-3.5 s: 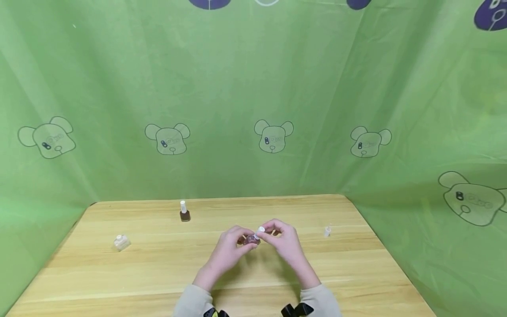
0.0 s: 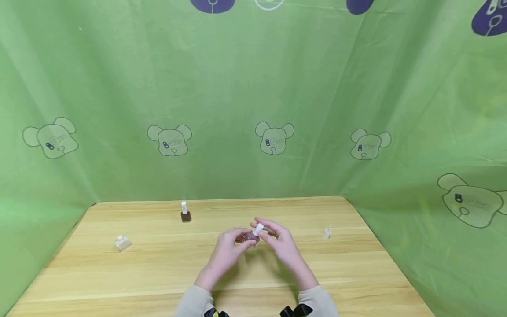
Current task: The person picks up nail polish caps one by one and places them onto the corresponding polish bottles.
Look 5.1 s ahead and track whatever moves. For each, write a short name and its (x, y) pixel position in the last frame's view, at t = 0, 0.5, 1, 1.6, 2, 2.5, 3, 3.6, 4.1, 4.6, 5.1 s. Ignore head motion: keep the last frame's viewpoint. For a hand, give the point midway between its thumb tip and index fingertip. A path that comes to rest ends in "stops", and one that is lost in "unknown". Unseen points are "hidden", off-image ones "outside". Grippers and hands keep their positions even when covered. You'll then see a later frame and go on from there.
right hand: (269, 224) (270, 229) (273, 230) (270, 225) (270, 228) (274, 231) (271, 227) (271, 229) (270, 230) (270, 229) (287, 219)

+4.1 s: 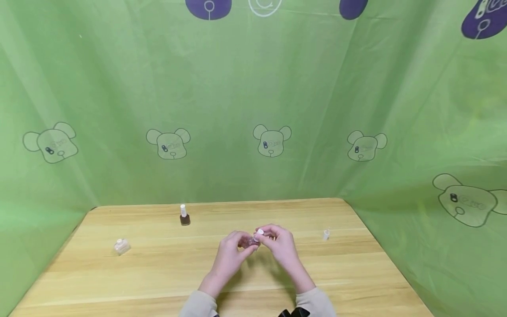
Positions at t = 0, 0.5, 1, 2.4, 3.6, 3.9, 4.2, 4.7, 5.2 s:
mauve nail polish bottle: (253, 241) (250, 240) (244, 235) (253, 216) (247, 216) stops
white nail polish brush cap: (260, 233) (257, 233) (250, 228) (257, 210) (248, 209) stops
left hand: (268, 241) (265, 239) (260, 234) (267, 216) (259, 213) stops
right hand: (268, 232) (268, 230) (285, 220) (353, 212) (347, 229) (345, 229) (343, 229) (339, 231) (337, 232)

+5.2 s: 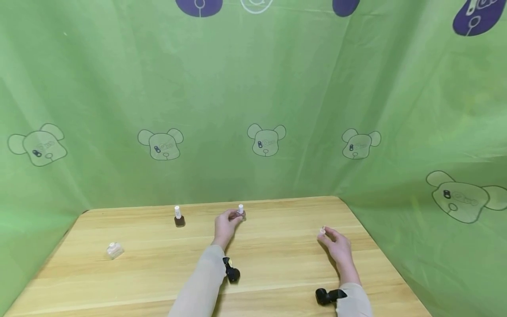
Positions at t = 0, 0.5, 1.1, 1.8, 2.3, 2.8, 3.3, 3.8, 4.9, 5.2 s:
white nail polish brush cap: (322, 232) (323, 231) (323, 232) (327, 229) (316, 223) (299, 222) (287, 225) (276, 231) (261, 239) (260, 240)
left hand: (253, 213) (249, 210) (246, 205) (226, 213) (206, 218) (190, 221) (167, 224) (144, 232) (129, 242) (130, 244)
right hand: (333, 230) (334, 230) (334, 231) (338, 228) (327, 220) (309, 220) (297, 223) (286, 229) (272, 237) (271, 237)

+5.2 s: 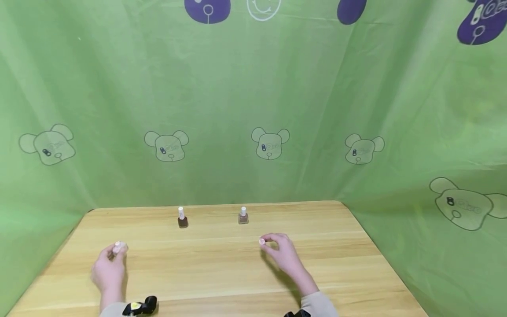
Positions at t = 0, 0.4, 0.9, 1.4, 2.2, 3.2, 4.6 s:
pale pink nail polish bottle: (120, 248) (125, 248) (140, 240) (154, 233) (190, 223) (226, 234) (239, 245)
white nail polish brush cap: (262, 242) (262, 241) (264, 240) (267, 236) (272, 231) (267, 234) (259, 242)
left hand: (134, 243) (138, 244) (154, 237) (168, 229) (206, 221) (243, 232) (257, 243)
right hand: (274, 240) (273, 240) (275, 238) (278, 234) (283, 228) (276, 232) (268, 241)

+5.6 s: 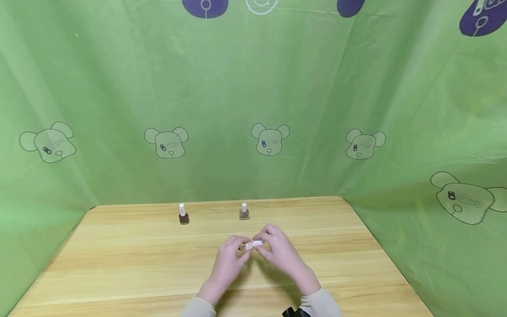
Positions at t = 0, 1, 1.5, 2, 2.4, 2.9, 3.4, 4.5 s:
right hand: (267, 243) (267, 239) (269, 230) (268, 236) (268, 237) (269, 237) (268, 232) (269, 237)

